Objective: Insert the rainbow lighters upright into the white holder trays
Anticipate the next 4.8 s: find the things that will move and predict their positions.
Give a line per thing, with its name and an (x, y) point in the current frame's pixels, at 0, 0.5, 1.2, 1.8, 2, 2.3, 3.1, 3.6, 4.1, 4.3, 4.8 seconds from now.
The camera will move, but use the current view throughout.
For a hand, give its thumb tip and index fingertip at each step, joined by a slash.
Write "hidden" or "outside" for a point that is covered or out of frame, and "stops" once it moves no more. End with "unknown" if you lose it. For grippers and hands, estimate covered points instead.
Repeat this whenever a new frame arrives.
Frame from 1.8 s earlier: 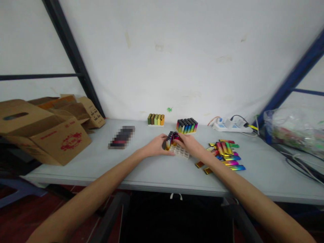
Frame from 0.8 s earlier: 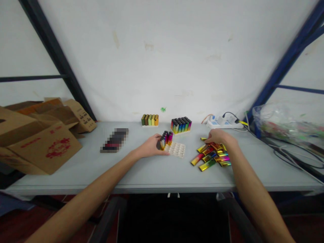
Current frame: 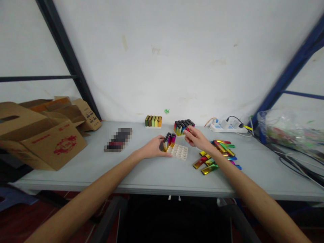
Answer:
red-gold lighter: (188, 134) (188, 137) (180, 140) (174, 140) stops
red-gold lighter: hidden hidden hidden hidden hidden hidden (209, 141) (199, 132) (188, 132) (190, 135) (189, 135)
right hand: (183, 131)/(188, 136) (183, 135)/(188, 141) (177, 136)/(181, 142) (172, 143)/(175, 145) (170, 144)/(173, 144) (170, 147)/(176, 147) (212, 144)/(214, 144) (197, 134)/(198, 133) (186, 130)/(189, 136) (183, 131)/(192, 139) (182, 132)/(188, 139)

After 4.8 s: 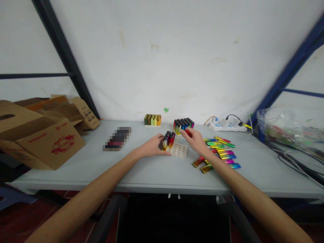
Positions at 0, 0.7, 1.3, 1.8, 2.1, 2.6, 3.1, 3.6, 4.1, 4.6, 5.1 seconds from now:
red-gold lighter: (188, 134) (173, 141) (170, 144) (170, 144) (170, 144) (170, 144) (170, 144) (170, 144) (170, 144) (170, 144) hidden
green-gold lighter: hidden hidden (210, 140) (210, 140) (207, 140) (193, 133) (184, 137) (184, 140) (181, 139) (175, 143) (169, 144)
right hand: (181, 131)/(187, 137) (172, 142)/(176, 145) (177, 141)/(182, 145) (219, 149)/(216, 146) (211, 143)/(212, 142) (189, 131)/(190, 132) (180, 134)/(185, 140) (182, 133)/(186, 144) (181, 131)/(180, 141) (174, 140)/(182, 144) (166, 148)/(173, 147)

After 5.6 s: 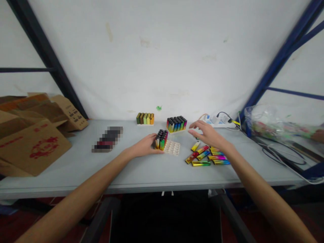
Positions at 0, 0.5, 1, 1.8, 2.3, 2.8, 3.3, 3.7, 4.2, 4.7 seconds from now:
red-gold lighter: hidden hidden hidden (211, 135) (209, 135) (203, 131) (188, 129) (180, 128) (179, 135) (173, 135)
pile of rainbow lighters: (208, 155) (206, 151) (204, 142) stops
right hand: (190, 133)/(190, 131) (200, 164)/(193, 148) (190, 142)/(185, 136) (212, 139)/(212, 136) (206, 139)/(209, 137) (202, 130)/(202, 133) (185, 125)/(186, 130) (175, 125)/(179, 133) (174, 134)/(180, 139) (171, 132)/(175, 138)

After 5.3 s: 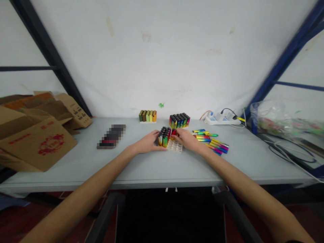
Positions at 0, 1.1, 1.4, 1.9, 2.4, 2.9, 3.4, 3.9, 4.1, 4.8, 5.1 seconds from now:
blue-gold lighter: hidden (200, 136) (197, 126) (183, 133) (183, 134) (186, 132) (182, 131) (175, 134) (173, 135) stops
right hand: (172, 136)/(175, 138) (204, 142)/(203, 140) (198, 130)/(199, 128) (183, 129)/(181, 130) (179, 128)/(179, 134) (180, 129)/(186, 135) (177, 129)/(180, 133) (173, 135)/(179, 139) (172, 136)/(177, 139) (194, 126)/(192, 127) (199, 130)/(195, 130)

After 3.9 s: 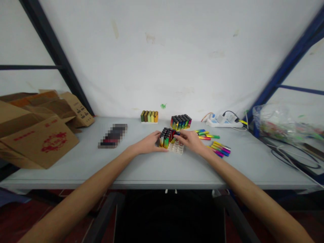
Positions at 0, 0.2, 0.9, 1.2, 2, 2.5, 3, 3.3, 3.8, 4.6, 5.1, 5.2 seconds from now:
blue-gold lighter: (199, 131) (199, 131) (199, 131) (200, 131) (196, 123) (189, 131) (187, 132) (188, 132) (183, 132) (174, 137) stops
right hand: (175, 136)/(180, 140) (173, 137)/(178, 141) (195, 128)/(193, 128) (200, 132)/(197, 132) (195, 122)/(194, 123) (184, 129)/(184, 131) (180, 128)/(187, 137) (182, 131)/(187, 136) (178, 130)/(183, 135) (171, 141)/(176, 141) (197, 133)/(199, 137) (207, 140)/(208, 142)

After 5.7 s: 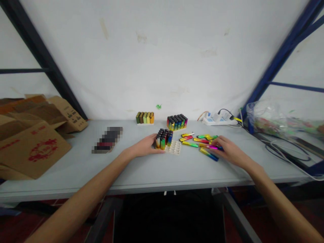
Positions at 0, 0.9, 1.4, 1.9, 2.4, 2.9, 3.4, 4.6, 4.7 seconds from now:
magenta-gold lighter: (211, 146) (183, 126) (184, 132) (183, 134) (182, 134) (183, 135) stops
right hand: (211, 148)/(211, 147) (182, 124)/(182, 125) (182, 123)/(185, 136) (176, 133)/(183, 140) (175, 132)/(182, 140) (178, 135)/(183, 141) (174, 133)/(180, 139) (177, 137)/(183, 142) (177, 137)/(182, 142)

